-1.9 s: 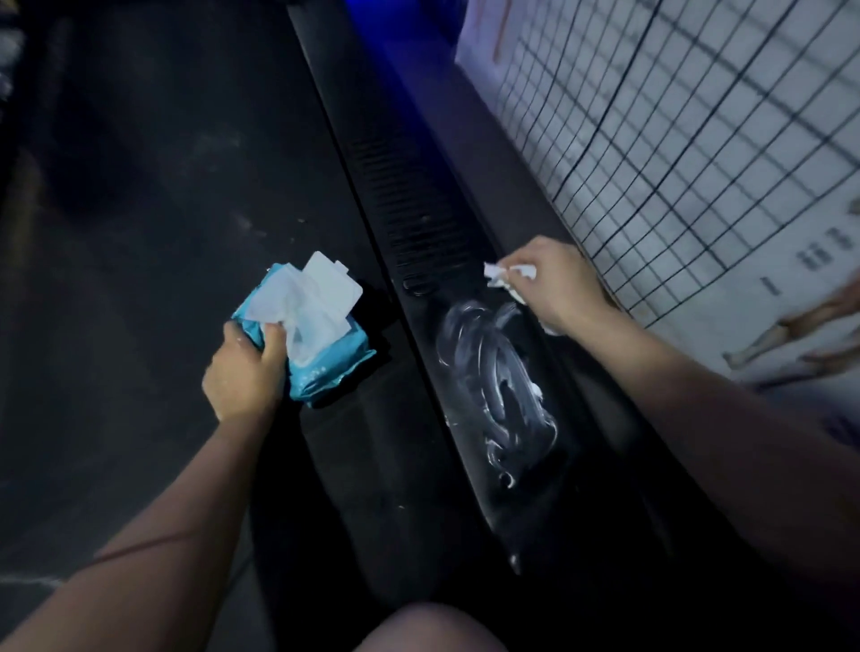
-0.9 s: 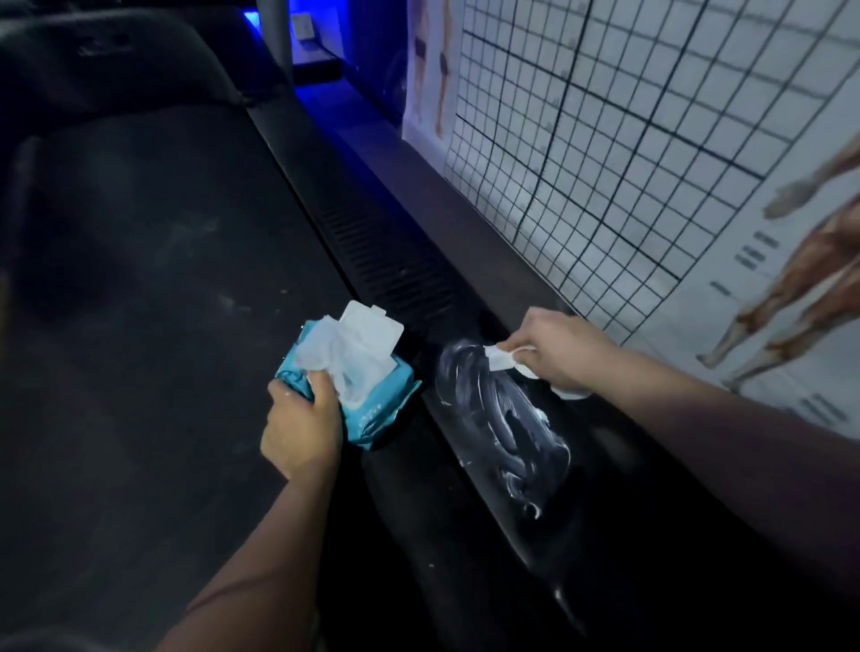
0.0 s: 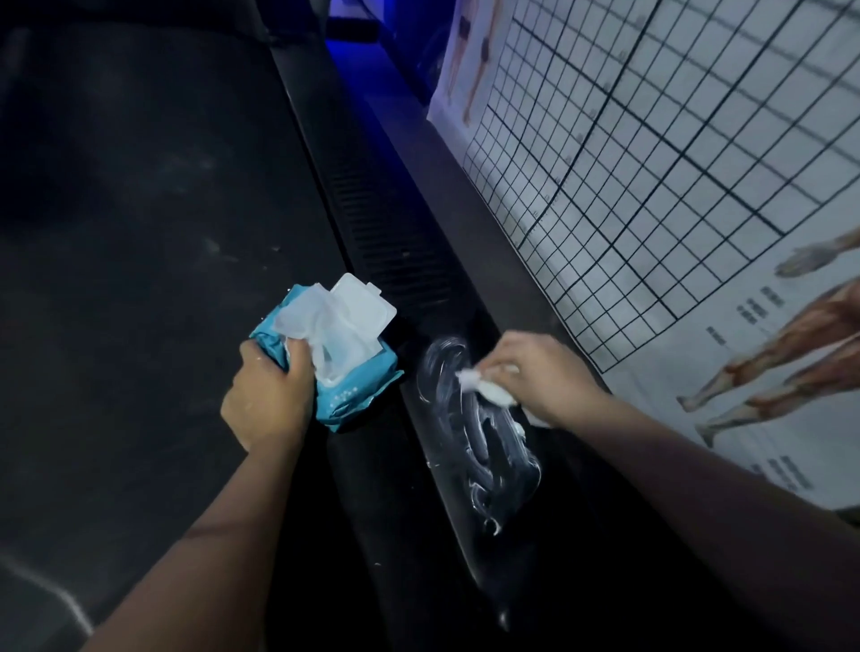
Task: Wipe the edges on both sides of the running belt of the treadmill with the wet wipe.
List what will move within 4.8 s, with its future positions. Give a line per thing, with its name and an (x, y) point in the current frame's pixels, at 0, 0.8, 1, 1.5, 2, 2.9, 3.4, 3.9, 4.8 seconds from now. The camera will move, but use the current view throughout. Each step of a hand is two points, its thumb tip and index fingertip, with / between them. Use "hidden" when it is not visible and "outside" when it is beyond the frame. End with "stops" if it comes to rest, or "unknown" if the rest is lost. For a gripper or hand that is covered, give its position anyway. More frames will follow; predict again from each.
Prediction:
white wet wipe: (492, 390) (532, 443) (536, 441) (514, 400) (524, 440) (515, 465) (507, 442) (540, 428) (481, 508)
left hand: (286, 338)/(264, 362) (293, 339)/(275, 363) (299, 391)/(250, 387) (314, 393)/(286, 347) (315, 392)/(275, 351) (315, 391)/(273, 349) (315, 393)/(302, 349) stops
right hand: (484, 366)/(475, 368) (539, 436)/(527, 402) (534, 426)/(516, 406) (509, 407)/(503, 379) (521, 434)/(514, 425) (518, 468)/(510, 457) (512, 442)/(505, 438) (542, 422)/(537, 417) (481, 525)/(463, 491)

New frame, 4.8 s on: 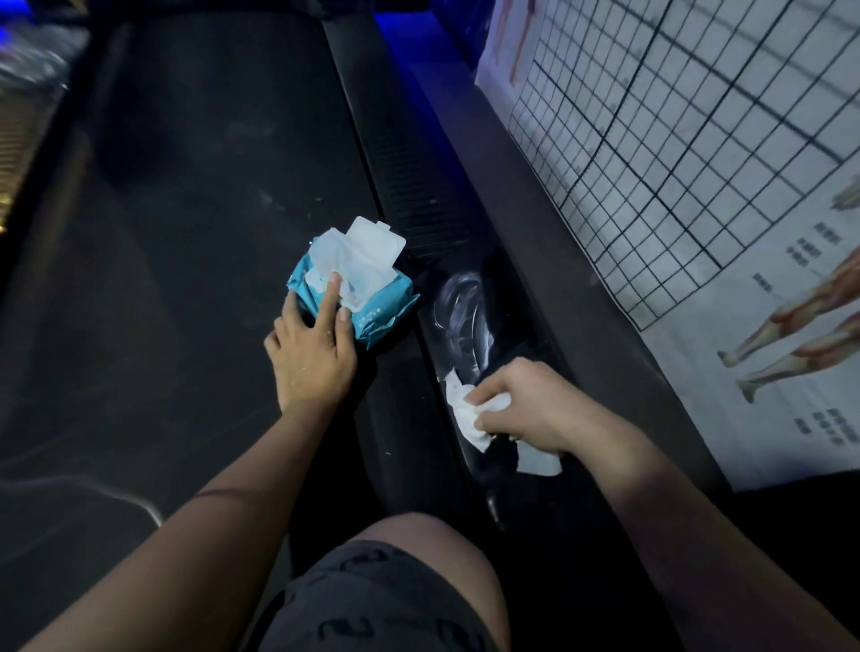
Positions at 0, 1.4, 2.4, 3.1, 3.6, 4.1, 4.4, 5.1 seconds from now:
blue wet wipe pack: (352, 286) (352, 286) (352, 286) (352, 286) (352, 286) (354, 288) (345, 280) (323, 270)
white wet wipe: (480, 414) (508, 338) (459, 372) (448, 334) (464, 273) (475, 277) (440, 293) (485, 340)
left hand: (341, 311)/(333, 277) (340, 310)/(330, 274) (338, 308)/(328, 276) (337, 309)/(327, 275) (336, 307)/(326, 273) (382, 329)/(334, 282) (366, 322)/(326, 287) (409, 316)/(404, 285)
right hand: (477, 426)/(465, 400) (509, 323)/(511, 327) (458, 365)/(457, 364) (445, 330)/(442, 327) (470, 276)/(464, 273) (484, 254)/(475, 251) (452, 295)/(440, 293) (443, 294)/(445, 278)

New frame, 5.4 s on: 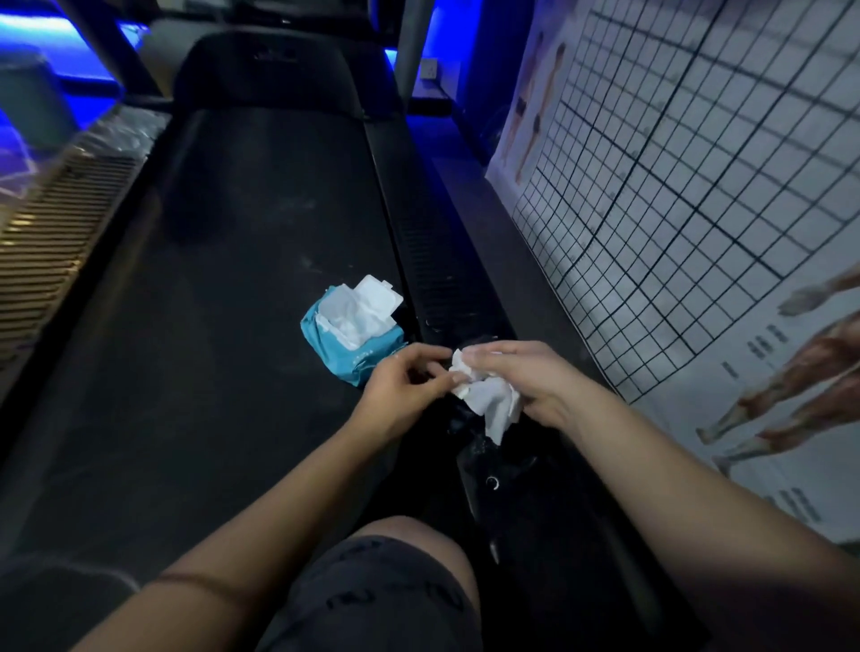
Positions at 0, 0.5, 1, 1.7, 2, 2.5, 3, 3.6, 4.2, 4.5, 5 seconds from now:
white wet wipe: (490, 397) (506, 387) (339, 353) (290, 373) (391, 350) (609, 309) (479, 366) (476, 338) (472, 384) (483, 335) (468, 404)
small crumpled white wipe piece: (461, 368) (389, 365) (158, 345) outside hidden hidden hidden hidden hidden hidden hidden
left hand: (461, 376)/(455, 362) (385, 370)/(377, 377) (148, 336)/(117, 360) (87, 330)/(77, 323) (278, 330)/(284, 316) (400, 415)/(400, 375) (398, 414)/(396, 372) (399, 414)/(393, 371) (399, 414)/(391, 374) (398, 415)/(391, 372) (381, 408)/(367, 358)
right hand: (463, 358)/(463, 356) (482, 360)/(484, 359) (306, 319)/(309, 324) (257, 335)/(267, 332) (365, 315)/(382, 301) (629, 285)/(600, 286) (478, 361)/(475, 315) (445, 361)/(468, 327) (458, 424)/(458, 385) (449, 358)/(467, 329) (485, 432)/(460, 410)

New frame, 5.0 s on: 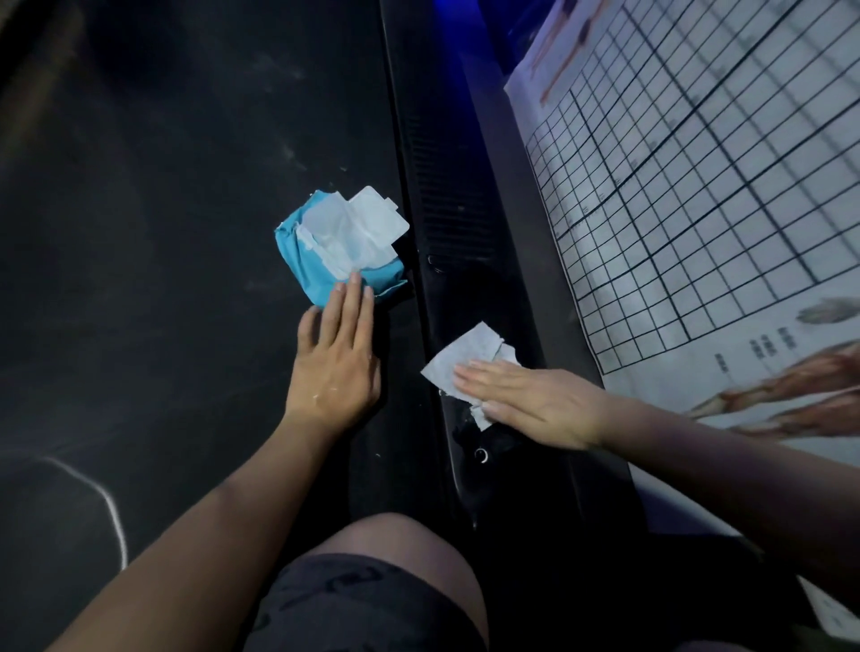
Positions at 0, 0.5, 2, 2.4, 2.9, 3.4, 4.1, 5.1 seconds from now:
white wet wipe: (470, 368) (476, 293) (458, 348) (493, 400) (484, 426) (502, 462) (501, 411) (506, 399)
left hand: (368, 355)/(358, 294) (381, 340)/(356, 283) stops
right hand: (487, 405)/(459, 372) (444, 311)/(454, 278) (442, 383)/(424, 347) (489, 462)/(464, 411) (483, 501)/(451, 444) (505, 471)/(485, 445) (489, 445)/(478, 390) (481, 443)/(482, 378)

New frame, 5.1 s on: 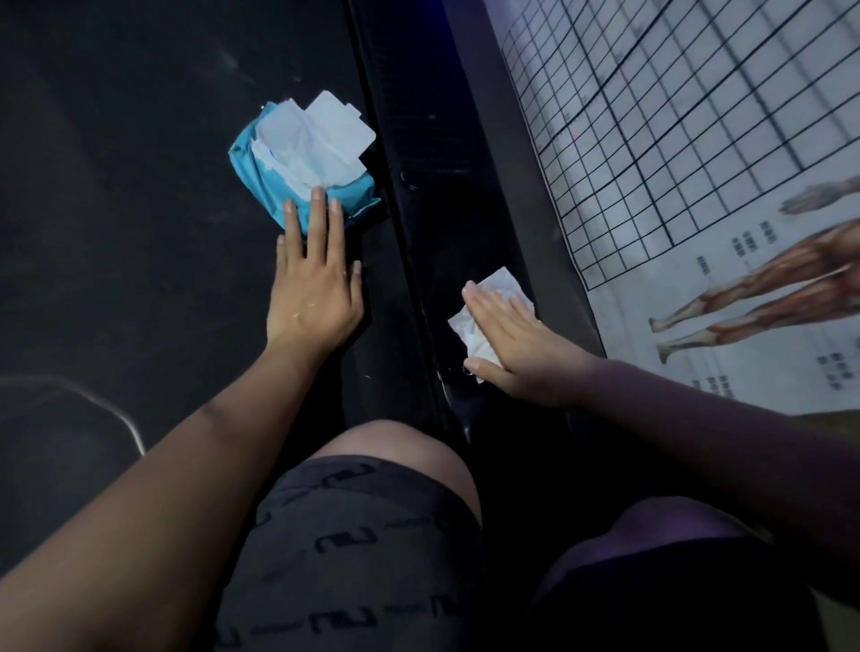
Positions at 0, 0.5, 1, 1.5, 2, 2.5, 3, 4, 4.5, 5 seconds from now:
white wet wipe: (490, 312) (497, 318) (497, 318) (497, 318) (497, 318) (497, 318) (491, 317) (500, 300) (489, 342) (463, 193)
right hand: (468, 356)/(465, 294) (516, 374)/(489, 368) (484, 392)/(477, 377) (480, 377)/(460, 374) (479, 373)/(481, 393) (495, 385)/(458, 361) (493, 349)/(475, 354) (492, 324)/(492, 328) (470, 394)/(449, 346) (423, 206)/(416, 174)

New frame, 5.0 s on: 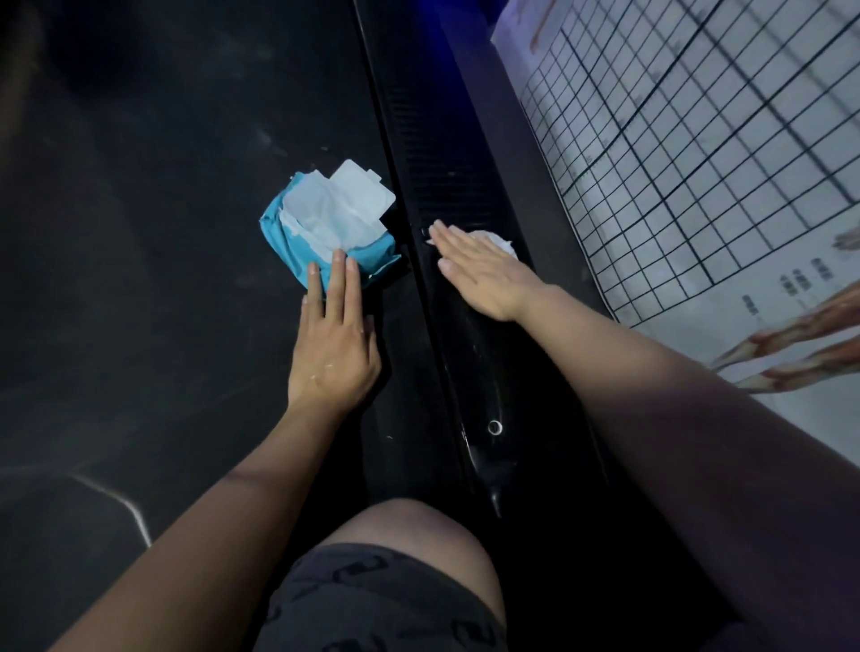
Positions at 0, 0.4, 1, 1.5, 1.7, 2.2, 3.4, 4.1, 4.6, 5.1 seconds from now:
blue wet wipe pack: (328, 229) (328, 229) (328, 229) (328, 229) (328, 229) (328, 229) (331, 230) (338, 270) (342, 280) (368, 291)
white wet wipe: (484, 245) (505, 398) (460, 270) (453, 375) (489, 468) (533, 348) (544, 462) (496, 513) (521, 319) (564, 458)
left hand: (364, 318)/(343, 262) (364, 318)/(340, 261) (364, 318)/(340, 263) (366, 315)/(342, 261) (365, 317)/(341, 263) (366, 320)/(342, 264) (369, 257)/(295, 281) (358, 309)/(342, 303) (354, 323)/(303, 305) (369, 336)/(331, 310)
right hand: (444, 260)/(436, 229) (504, 438)/(459, 417) (493, 264)/(468, 239) (465, 376)/(458, 363) (488, 469)/(481, 462) (527, 329)/(518, 320) (531, 472)/(525, 454) (487, 509)/(483, 499) (535, 319)/(517, 305) (566, 460)/(556, 467)

